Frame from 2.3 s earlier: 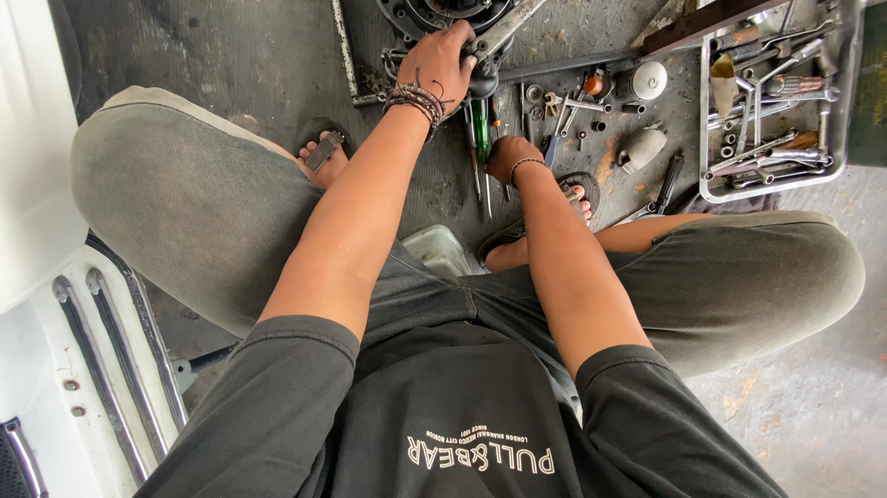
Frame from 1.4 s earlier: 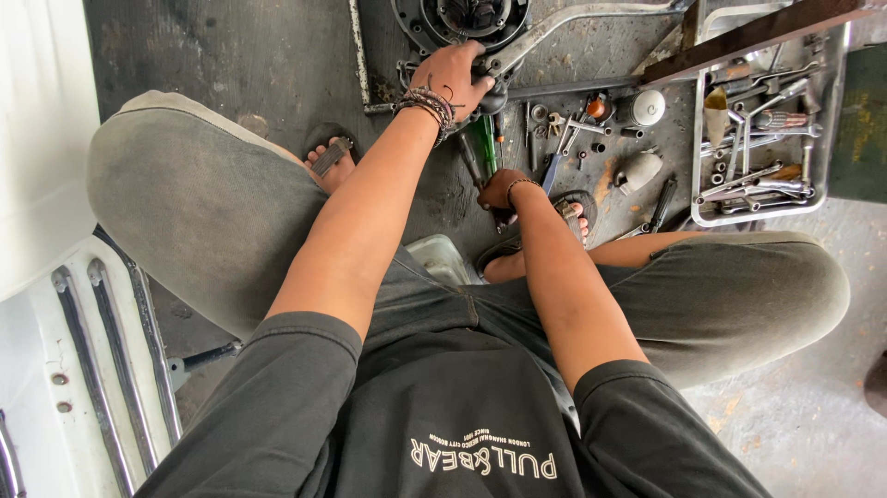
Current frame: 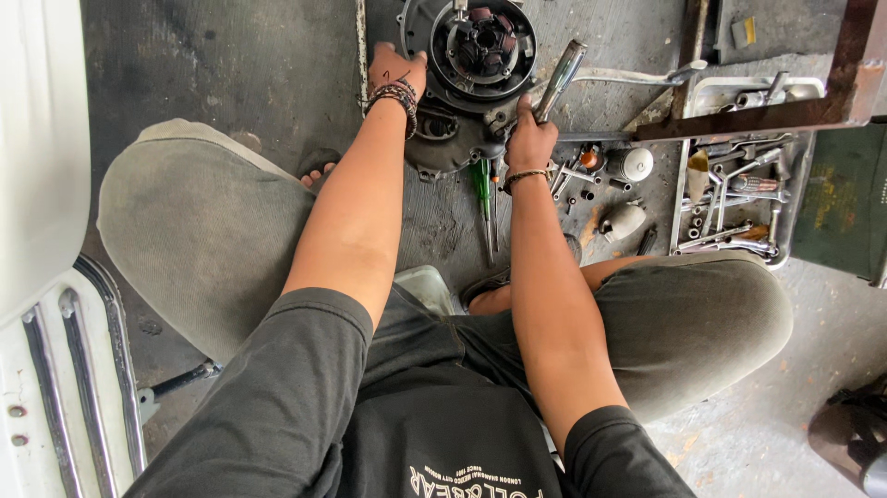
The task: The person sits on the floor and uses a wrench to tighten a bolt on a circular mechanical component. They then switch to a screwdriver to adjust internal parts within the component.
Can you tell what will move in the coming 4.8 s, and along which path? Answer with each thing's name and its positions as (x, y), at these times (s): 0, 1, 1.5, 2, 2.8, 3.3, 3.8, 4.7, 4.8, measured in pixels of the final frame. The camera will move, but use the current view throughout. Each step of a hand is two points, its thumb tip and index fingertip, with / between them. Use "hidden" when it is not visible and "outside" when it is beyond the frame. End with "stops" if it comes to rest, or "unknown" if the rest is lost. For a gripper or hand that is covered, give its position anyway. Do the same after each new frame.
round engine casing with stator and kick lever: (474, 66) (451, 111) (451, 118) (445, 131) (439, 142) (447, 151) (447, 151) (459, 171) (458, 169)
screwdriver with dark shiny handle: (553, 89) (538, 120) (537, 131) (532, 133) (540, 131) (573, 114) (512, 61) (522, 71) (522, 71)
left hand: (419, 52)/(392, 47) (401, 116)/(386, 115) (400, 134)/(388, 130) (401, 167)/(380, 152) (400, 165)/(375, 168) (405, 57)/(400, 69) (502, 41)/(484, 78) (504, 96)/(516, 73) (506, 95)/(515, 74)
right hand: (527, 95)/(528, 126) (509, 136)/(514, 158) (510, 151)/(520, 172) (511, 156)/(513, 173) (523, 153)/(529, 171) (559, 129)/(562, 137) (490, 73)/(521, 95) (514, 92)/(532, 74) (515, 91)/(532, 77)

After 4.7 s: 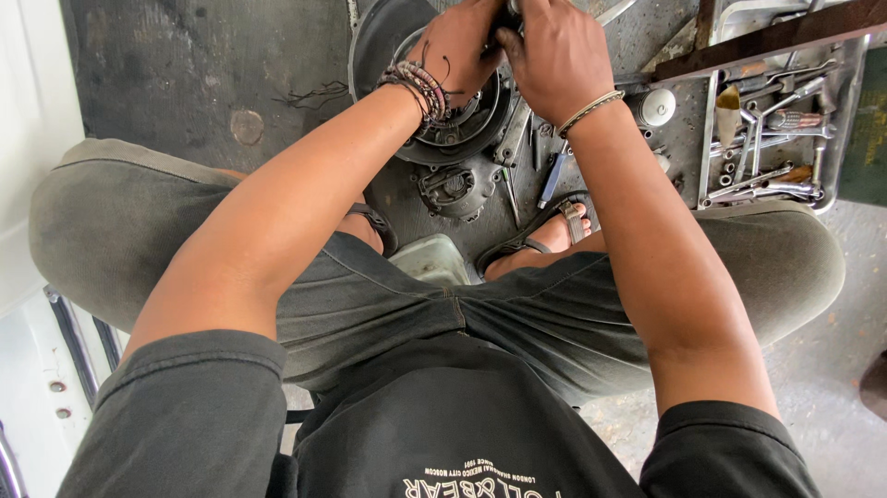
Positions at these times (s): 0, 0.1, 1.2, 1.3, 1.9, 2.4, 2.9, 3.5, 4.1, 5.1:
screwdriver with dark shiny handle: (513, 10) (514, 10) (501, 40) (502, 39) (489, 52) hidden hidden hidden hidden hidden
left hand: (497, 42)/(507, 13) (499, 42)/(507, 15) (497, 64)/(485, 69) (497, 65)/(487, 65) (480, 72)/(474, 86) (445, 118)/(451, 51) (453, 127)/(462, 45) (453, 127)/(462, 50) (451, 131)/(457, 63) (451, 128)/(462, 48)
right hand: (506, 35)/(524, 12) (507, 34)/(525, 15) (489, 55)/(513, 30) (489, 55)/(513, 30) (489, 60)/(510, 39) (475, 77)/(513, 64) (468, 72)/(509, 64) (480, 90)/(507, 84) (468, 60)/(503, 41) (475, 68)/(516, 44)

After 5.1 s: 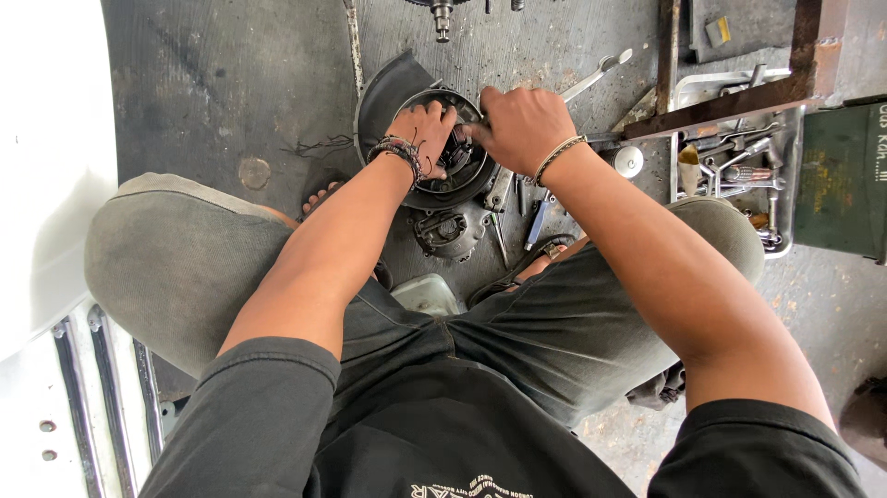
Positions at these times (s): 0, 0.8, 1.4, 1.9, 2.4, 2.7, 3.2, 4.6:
right hand: (464, 127)/(499, 108) (477, 139)/(485, 123) (480, 135)/(484, 115) (473, 129)/(493, 114) (481, 132)/(485, 116) (478, 126)/(501, 111) (480, 131)/(489, 115) (471, 120)/(490, 111)

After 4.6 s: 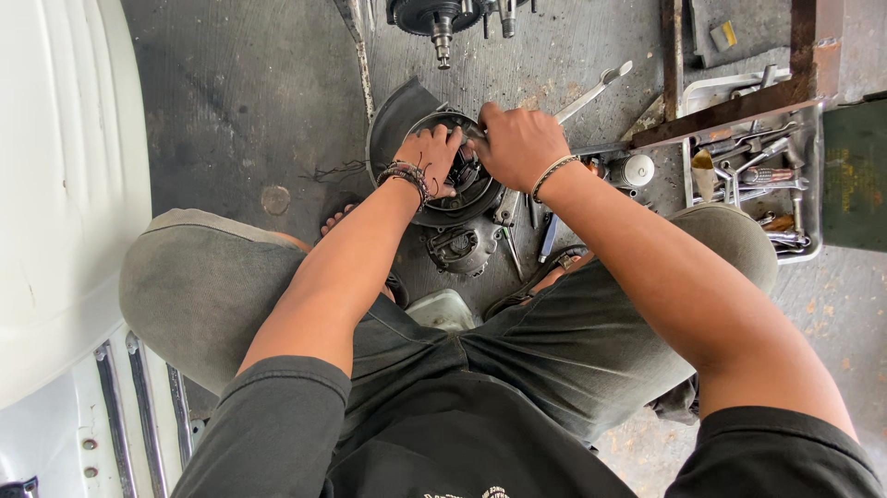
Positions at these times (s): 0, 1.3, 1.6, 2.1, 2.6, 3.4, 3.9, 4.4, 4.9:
right hand: (473, 140)/(492, 130) (477, 153)/(484, 134) (473, 160)/(484, 134) (476, 155)/(485, 136) (471, 156)/(489, 133) stops

